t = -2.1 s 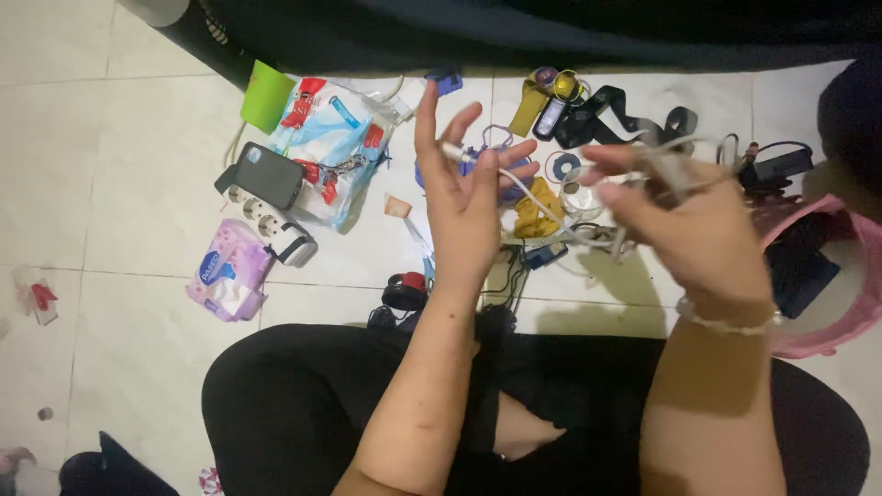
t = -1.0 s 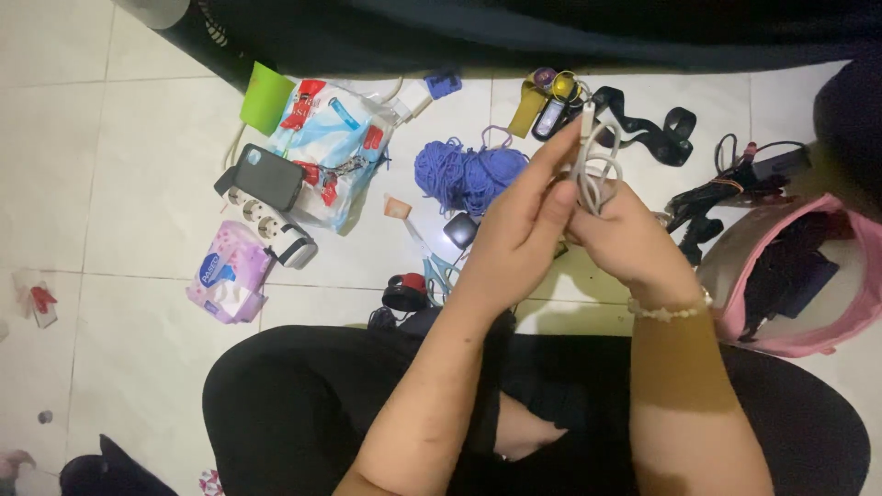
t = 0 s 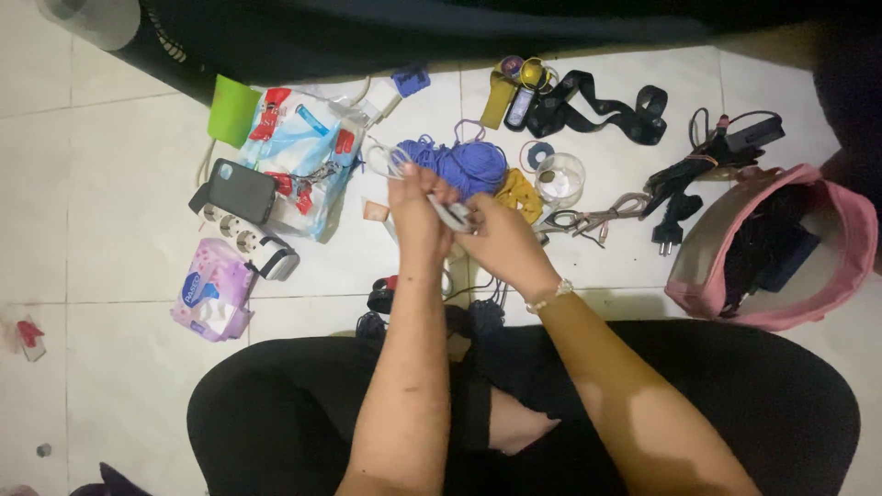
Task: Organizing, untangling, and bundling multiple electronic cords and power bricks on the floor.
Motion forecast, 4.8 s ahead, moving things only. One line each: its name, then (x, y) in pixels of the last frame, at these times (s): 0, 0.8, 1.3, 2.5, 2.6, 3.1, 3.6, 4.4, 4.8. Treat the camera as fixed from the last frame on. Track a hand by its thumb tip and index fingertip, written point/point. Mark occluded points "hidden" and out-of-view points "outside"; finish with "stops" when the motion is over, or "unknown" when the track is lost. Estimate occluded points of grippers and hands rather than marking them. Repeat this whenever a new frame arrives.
white charging cable: (427, 193) (433, 165) (450, 163) (455, 165) (458, 164) (467, 165) (473, 165) (476, 175) (497, 184)
thin rubber band: hidden hidden hidden hidden hidden hidden hidden (503, 179) (525, 180)
small clear plastic container: (560, 179) (574, 169) (578, 172) stops
left hand: (413, 162)/(424, 171) (439, 166)/(447, 180) (456, 166)/(463, 179) (463, 169)/(470, 179) (466, 170)/(472, 179) (475, 172)/(479, 181) (482, 173)/(485, 180) (498, 181)/(497, 183) (516, 195)/(517, 186)
right hand: (460, 226)/(468, 205) (556, 192)/(556, 189) (562, 206)/(566, 197) (575, 203)/(578, 198) (575, 205)/(579, 200) (574, 186)/(580, 187) (588, 174)/(585, 173) (505, 182)/(513, 179) (540, 154)/(541, 161)

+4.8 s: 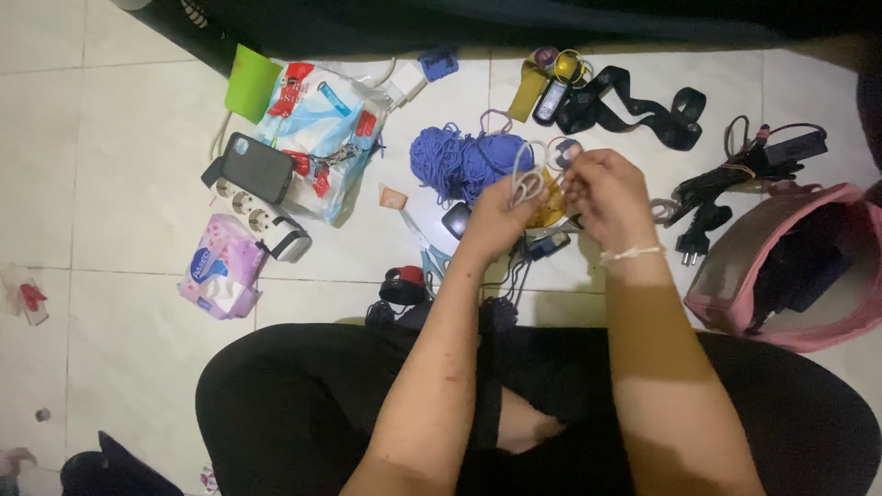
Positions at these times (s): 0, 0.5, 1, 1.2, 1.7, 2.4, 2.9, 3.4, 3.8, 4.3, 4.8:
white charging cable: (525, 182) (524, 176) (528, 199) (531, 195) (534, 187) (514, 168) (555, 191) (517, 192) (487, 177) (518, 174) (538, 178)
left hand: (544, 195)/(545, 186) (542, 203)/(508, 167) (518, 187)/(514, 181) (519, 189)/(514, 181) (513, 182)/(523, 182) (499, 172)/(497, 166) (541, 197)/(544, 184) (514, 178)/(518, 174) (476, 163)/(482, 168) (511, 167)/(521, 156) (526, 185)/(539, 175)
right hand: (573, 154)/(573, 162) (554, 176)/(563, 115) (520, 235)/(510, 170) (525, 230)/(518, 163) (551, 197)/(545, 156) (522, 191)/(540, 193) (542, 174)/(527, 167) (532, 179)/(524, 159) (515, 191)/(519, 127) (568, 158)/(568, 98) (595, 158)/(548, 131)

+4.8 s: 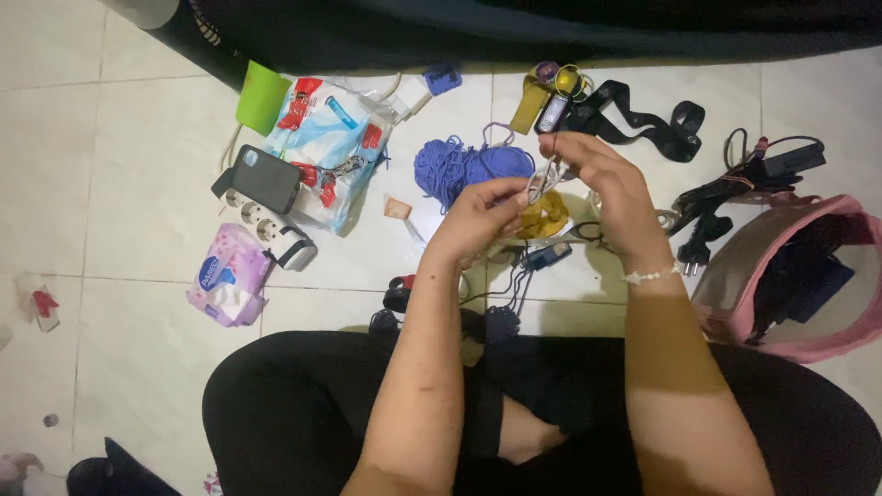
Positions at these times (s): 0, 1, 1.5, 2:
white charging cable: (537, 190) (529, 210) (525, 190) (539, 187)
left hand: (526, 197)/(539, 187) (537, 218)/(538, 202) (519, 176)/(516, 172) (536, 177)/(531, 167)
right hand: (592, 171)/(547, 145) (573, 205)/(543, 217) (543, 178)/(553, 175) (543, 167)/(553, 155)

